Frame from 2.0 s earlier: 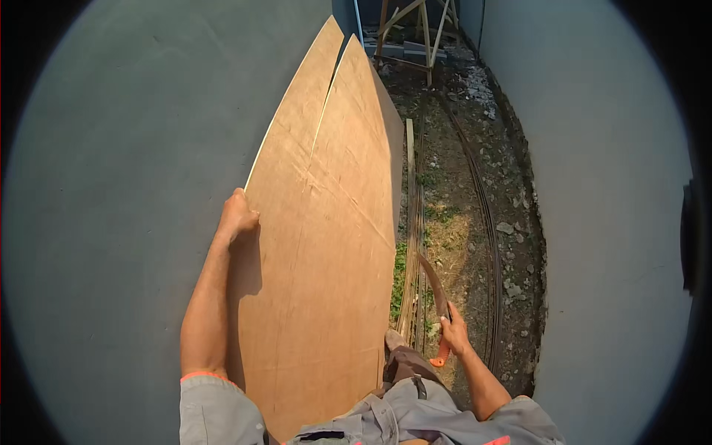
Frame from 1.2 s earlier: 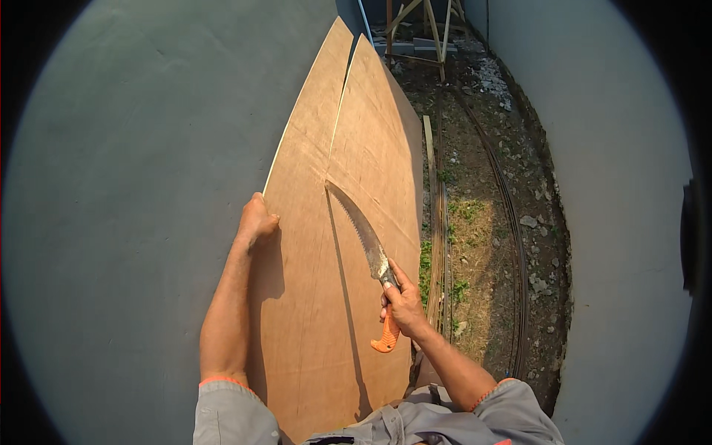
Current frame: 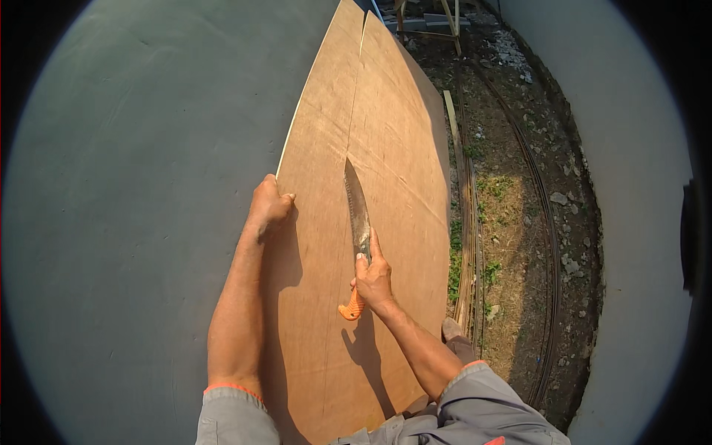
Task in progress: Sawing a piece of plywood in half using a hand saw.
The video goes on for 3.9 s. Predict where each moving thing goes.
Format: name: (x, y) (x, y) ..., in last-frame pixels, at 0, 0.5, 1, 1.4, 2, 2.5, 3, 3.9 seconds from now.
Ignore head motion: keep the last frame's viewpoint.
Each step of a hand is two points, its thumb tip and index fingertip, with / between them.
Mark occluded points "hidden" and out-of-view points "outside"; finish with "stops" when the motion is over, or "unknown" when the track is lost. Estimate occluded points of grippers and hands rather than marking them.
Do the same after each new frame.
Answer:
curved hand saw with orange handle: (362, 239) (365, 269) (368, 270) (363, 265) (356, 229) (351, 242) (356, 276) (365, 304)
right hand: (362, 259)/(374, 230) (364, 293)/(379, 262) (369, 304)/(385, 275) (362, 289)/(377, 258) (356, 242)/(367, 216) (349, 261)/(363, 232) (353, 304)/(369, 273) (362, 342)/(378, 311)

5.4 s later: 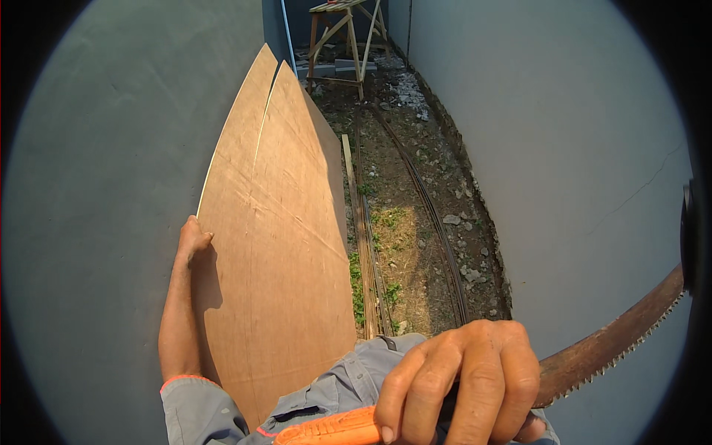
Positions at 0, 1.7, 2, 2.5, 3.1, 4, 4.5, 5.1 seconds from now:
curved hand saw with orange handle: (545, 380) (431, 326) (418, 319) (433, 317) (453, 162) (426, 329) (444, 283) (355, 291)
large plywood sheet: (278, 254) (274, 249) (277, 253) (277, 255) (280, 257) (279, 257) (275, 275) (270, 277)
left hand: (210, 234)/(197, 225) (210, 243)/(195, 232) (210, 245)/(196, 231) (212, 248)/(197, 229) (213, 244)/(197, 223) (213, 256)/(194, 235) (209, 269)/(192, 254) (206, 260)/(192, 247)
right hand: outside (433, 340)/(437, 341) (420, 332)/(426, 329) (433, 329)/(436, 329) (449, 168)/(458, 152) (423, 336)/(428, 341) (441, 298)/(444, 303) (364, 318)/(367, 296)

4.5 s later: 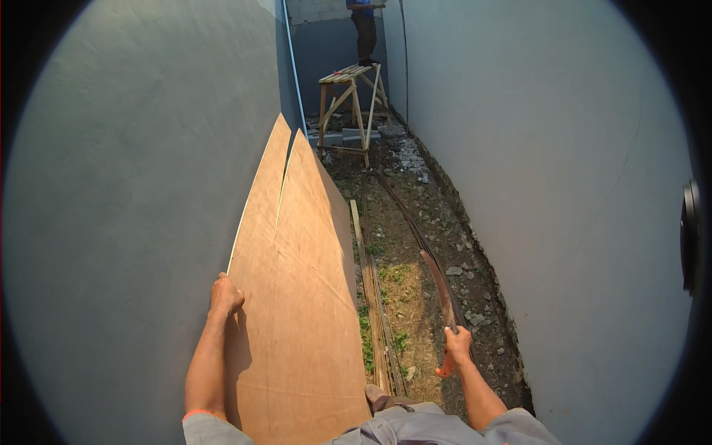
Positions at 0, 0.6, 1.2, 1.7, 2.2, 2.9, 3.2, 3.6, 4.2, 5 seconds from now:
curved hand saw with orange handle: (448, 315) (368, 317) (311, 310) (302, 335) (291, 327) (292, 347) (281, 321) (282, 321) (289, 342) (290, 350)
large plywood sheet: (297, 306) (292, 307) (287, 295) (283, 296) (286, 297) (282, 298) (290, 299) (290, 299) (285, 297) (284, 299)
right hand: (446, 329)/(450, 334) (376, 339)/(379, 322) (314, 325)/(319, 308) (301, 344)/(308, 324) (294, 338)/(302, 318) (291, 361)/(301, 339) (285, 334)/(295, 314) (283, 336)/(293, 316) (291, 355)/(300, 332) (289, 361)/(298, 339)

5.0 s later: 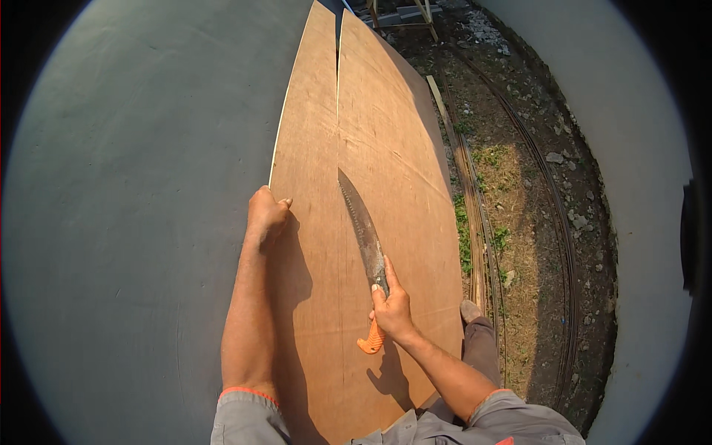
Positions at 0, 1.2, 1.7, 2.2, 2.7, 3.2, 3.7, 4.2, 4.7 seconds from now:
curved hand saw with orange handle: (375, 267) (490, 267) (543, 289) (575, 303) (558, 312) (571, 121) (439, 251) (398, 266) (376, 257)
large plywood sheet: (364, 200) (380, 213) (370, 204) (379, 197) (381, 207) (380, 231) (373, 234) (365, 230) (365, 227)
left hand: (289, 199)/(277, 195) (314, 197)/(296, 190) (306, 204)/(286, 195) (306, 206)/(285, 196) (302, 224)/(280, 212) (297, 250)/(278, 238) (294, 249)/(277, 240) (287, 255)/(270, 247) (286, 256)/(271, 247)
right hand: (374, 282)/(386, 251) (492, 305)/(506, 275) (564, 353)/(567, 352) (575, 317)/(580, 314) (562, 323)/(564, 324) (571, 158)/(571, 145) (448, 279)/(452, 248) (404, 286)/(410, 255) (381, 277)/(388, 246)

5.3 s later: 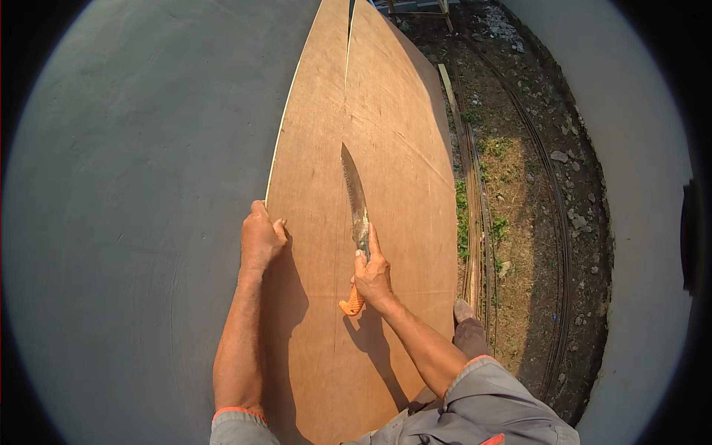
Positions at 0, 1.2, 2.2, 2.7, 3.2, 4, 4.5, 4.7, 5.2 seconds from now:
curved hand saw with orange handle: (362, 229) (361, 228) (354, 229) (360, 266) (360, 253) (363, 264) (358, 233) (356, 269) (365, 276)
large plywood sheet: (362, 191) (354, 199) (359, 200) (350, 198) (355, 197) (356, 202) (361, 204) (353, 204) (355, 205)
left hand: (277, 221)/(263, 211) (285, 223)/(279, 214) (285, 222)/(280, 215) (279, 223)/(273, 214) (282, 222)/(276, 213) stops
right hand: (360, 246)/(374, 219) (362, 251)/(373, 223) (357, 248)/(367, 221) (358, 283)/(371, 253) (360, 273)/(373, 244) (361, 276)/(372, 245) (356, 252)/(366, 226) (356, 283)/(368, 254) (361, 297)/(376, 266)

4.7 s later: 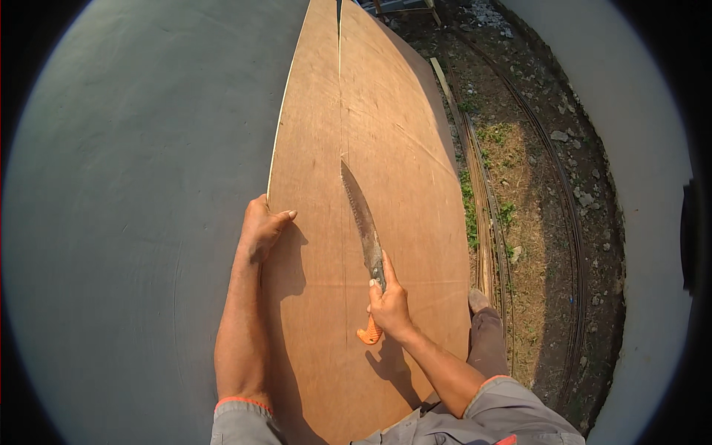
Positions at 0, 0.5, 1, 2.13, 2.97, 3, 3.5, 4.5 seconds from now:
curved hand saw with orange handle: (373, 256) (383, 262) (376, 253) (387, 281) (387, 287) (387, 285) (410, 269) (415, 273)
large plywood sheet: (365, 189) (367, 190) (369, 191) (368, 194) (372, 197) (371, 196) (373, 214) (351, 251)
left hand: (295, 211)/(290, 203) (297, 208)/(291, 200) (298, 210)/(292, 202) (300, 210)/(293, 202) (304, 207)/(298, 198) (302, 208)/(296, 199) (306, 202)/(297, 196) (300, 287)/(274, 268)
right hand: (374, 270)/(384, 241) (380, 284)/(393, 251) (378, 273)/(386, 241) (384, 299)/(393, 267) (388, 320)/(399, 289) (390, 319)/(401, 287) (419, 308)/(423, 278) (427, 304)/(427, 297)

